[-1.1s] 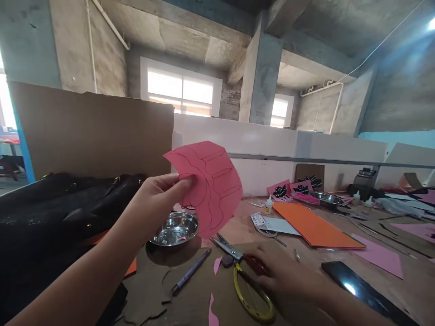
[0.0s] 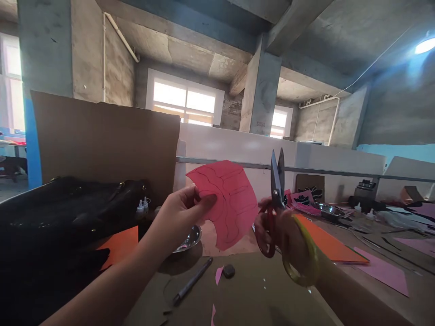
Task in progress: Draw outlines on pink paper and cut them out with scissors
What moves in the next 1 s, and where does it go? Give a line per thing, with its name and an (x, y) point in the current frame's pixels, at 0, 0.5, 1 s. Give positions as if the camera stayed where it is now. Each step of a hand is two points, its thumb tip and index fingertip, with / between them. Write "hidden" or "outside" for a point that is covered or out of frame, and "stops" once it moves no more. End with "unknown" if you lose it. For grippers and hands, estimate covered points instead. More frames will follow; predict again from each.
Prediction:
scissors with red and yellow handles: (282, 216) (291, 188) (298, 189)
left hand: (221, 195)/(209, 208) (229, 211)/(221, 222) (243, 224)/(234, 239)
right hand: (276, 207)/(258, 208) (255, 197)/(261, 184) (263, 199)/(270, 186)

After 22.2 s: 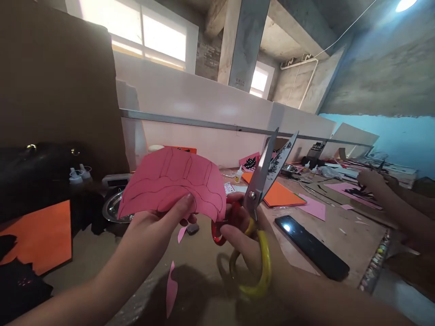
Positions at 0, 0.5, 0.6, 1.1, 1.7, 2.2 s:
pink paper with drawn outlines: (175, 185) (178, 232) (168, 270) (164, 291) stops
scissors with red and yellow handles: (252, 208) (226, 239) (219, 246) stops
left hand: (194, 195)/(191, 221) (170, 239)/(170, 226) (164, 240)/(170, 229) (165, 263)/(163, 268) (168, 256)/(163, 268) (167, 259)/(161, 271)

